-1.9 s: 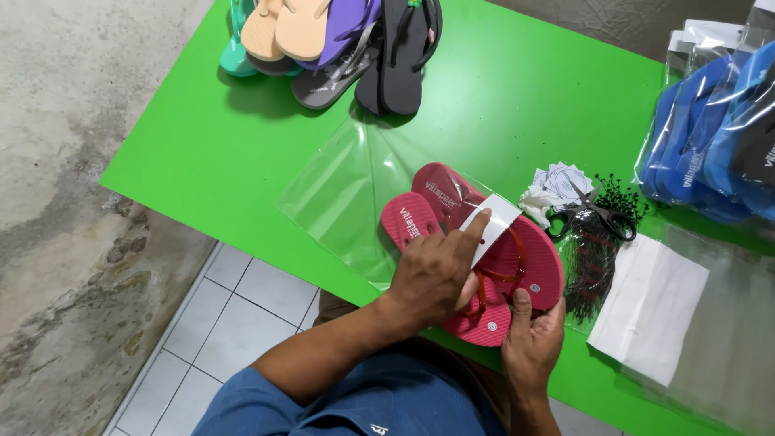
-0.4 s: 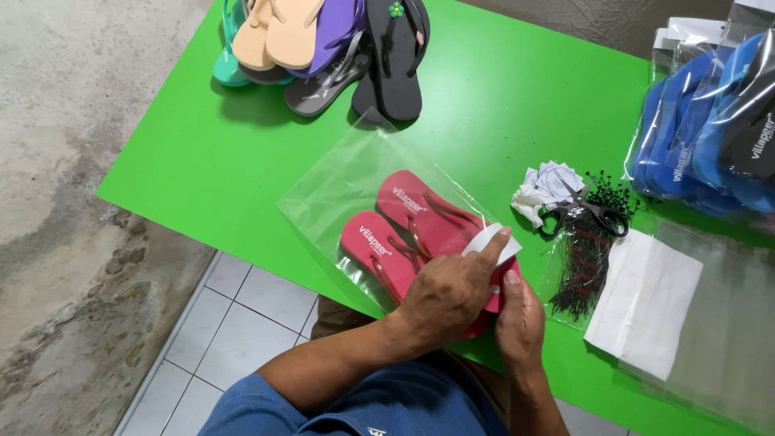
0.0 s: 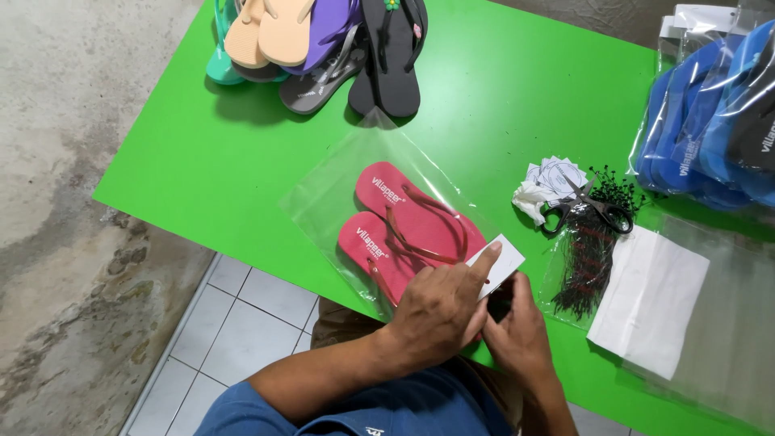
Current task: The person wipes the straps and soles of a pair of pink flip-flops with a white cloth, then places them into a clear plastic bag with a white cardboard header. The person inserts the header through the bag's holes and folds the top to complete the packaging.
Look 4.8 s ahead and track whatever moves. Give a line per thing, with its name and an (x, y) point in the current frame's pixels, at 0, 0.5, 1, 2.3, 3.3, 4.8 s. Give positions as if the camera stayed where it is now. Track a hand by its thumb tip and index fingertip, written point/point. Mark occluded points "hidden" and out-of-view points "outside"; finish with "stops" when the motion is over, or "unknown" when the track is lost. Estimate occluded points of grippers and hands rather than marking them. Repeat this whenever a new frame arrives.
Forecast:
pair of pink flip-flops: (409, 242) (403, 242) (392, 216) (401, 211) (391, 232) (390, 228)
clear plastic bag with white header: (397, 224) (395, 223) (401, 231) (415, 232) (405, 247) (401, 229)
left hand: (485, 301)/(493, 245) (425, 327)/(448, 298) (455, 334)/(479, 306) (354, 175)/(320, 149) (328, 178)/(322, 191) (491, 163)/(483, 169)
right hand: (479, 305)/(494, 288) (441, 346)/(475, 306) (460, 307)/(457, 316) (432, 271)/(453, 266) (493, 274)/(491, 261) (485, 281)/(485, 295)

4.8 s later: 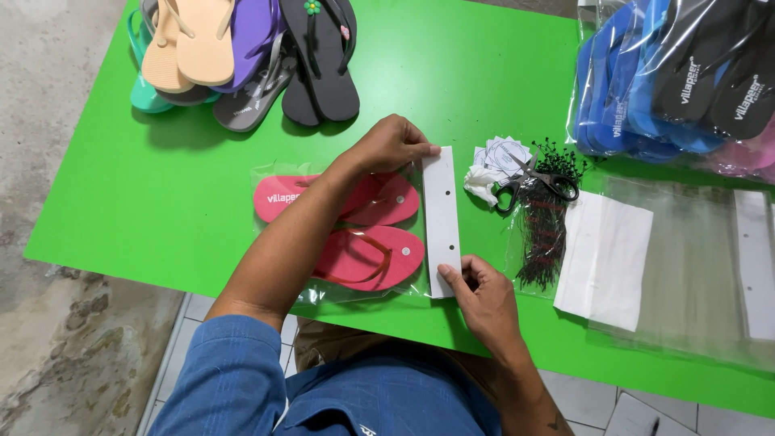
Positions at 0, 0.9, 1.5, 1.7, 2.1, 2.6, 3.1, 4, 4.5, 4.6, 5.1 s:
small square paper label: hidden hidden hidden hidden hidden hidden hidden (517, 148) (537, 136) (537, 154) (509, 235)
left hand: (433, 150)/(428, 158) (326, 132)/(325, 128) (266, 154)/(264, 162) (257, 144)/(251, 155) (242, 280)/(242, 281) (253, 282)/(253, 282) (374, 159)/(369, 143) (500, 148)/(509, 131) (523, 126)/(522, 121) (514, 145)/(516, 138) (488, 220)/(497, 190)
right hand: (445, 267)/(448, 282) (472, 179)/(478, 189) (462, 158)/(462, 166) (459, 153)/(463, 163) (448, 283)/(453, 296) (448, 284)/(452, 298) (459, 306)/(460, 309) (475, 303)/(472, 306) (474, 302)/(472, 309) (473, 301)/(473, 309) (497, 260)/(561, 219)

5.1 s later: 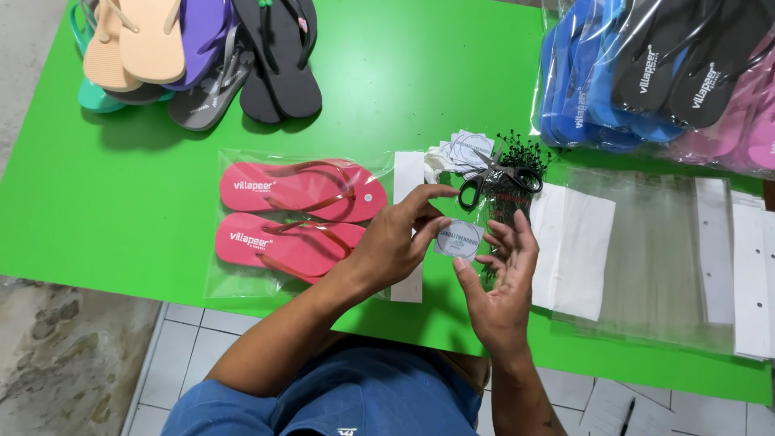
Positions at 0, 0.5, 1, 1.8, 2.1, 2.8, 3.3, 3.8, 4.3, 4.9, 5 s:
pair of pink flip-flops: (302, 222) (302, 222) (302, 222) (302, 222) (302, 222) (302, 222) (315, 254) (316, 269) (320, 269) (370, 245) (371, 248)
clear plastic bag with white header: (317, 225) (317, 225) (317, 225) (314, 227) (312, 227) (321, 230) (335, 248) (335, 259) (336, 259) (379, 231) (380, 235)
small square paper label: (459, 239) (451, 255) (445, 273) (417, 235) (368, 228) (354, 230) (363, 240) (361, 231) (359, 229) (375, 181) (373, 185)
left hand: (447, 220)/(455, 189) (438, 261)/(435, 260) (435, 273)/(418, 267) (406, 276)/(412, 274) (408, 281)/(413, 282) (356, 227)/(337, 219) (314, 189)/(286, 169) (362, 162)/(353, 169) (369, 172)/(362, 177) (336, 129)/(339, 138) (340, 137)/(341, 146)
right hand: (457, 260)/(520, 217) (465, 254)/(467, 250) (464, 275)/(467, 275) (430, 234)/(430, 243) (400, 232)/(401, 239) (414, 215)/(445, 209) (403, 211)/(401, 212) (382, 174)/(386, 186) (371, 196)/(384, 201) (457, 156)/(457, 169) (452, 154)/(449, 169)

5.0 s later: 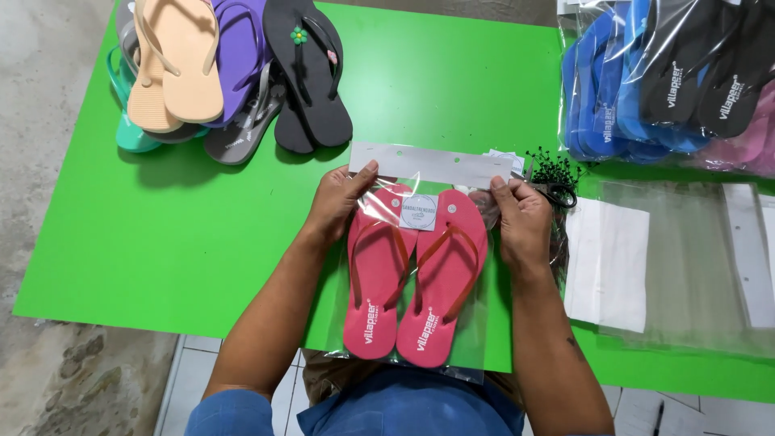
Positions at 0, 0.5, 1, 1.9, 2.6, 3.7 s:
pair of pink flip-flops: (413, 272) (404, 281) (409, 288) (426, 298) (396, 251) (478, 120)
clear plastic bag with white header: (417, 258) (408, 266) (413, 273) (428, 281) (389, 227) (466, 98)
small square paper label: (418, 212) (413, 221) (418, 228) (433, 240) (373, 192) (480, 39)
left hand: (379, 165)/(378, 173) (368, 154)/(377, 169) (360, 154)/(375, 169) (397, 285)/(390, 265) (357, 250)/(352, 227) (475, 175)/(460, 144)
right hand: (492, 177)/(489, 192) (488, 175)/(481, 196) (496, 177)/(479, 200) (511, 180)/(491, 205) (582, 282)/(472, 254) (491, 187)/(489, 178)

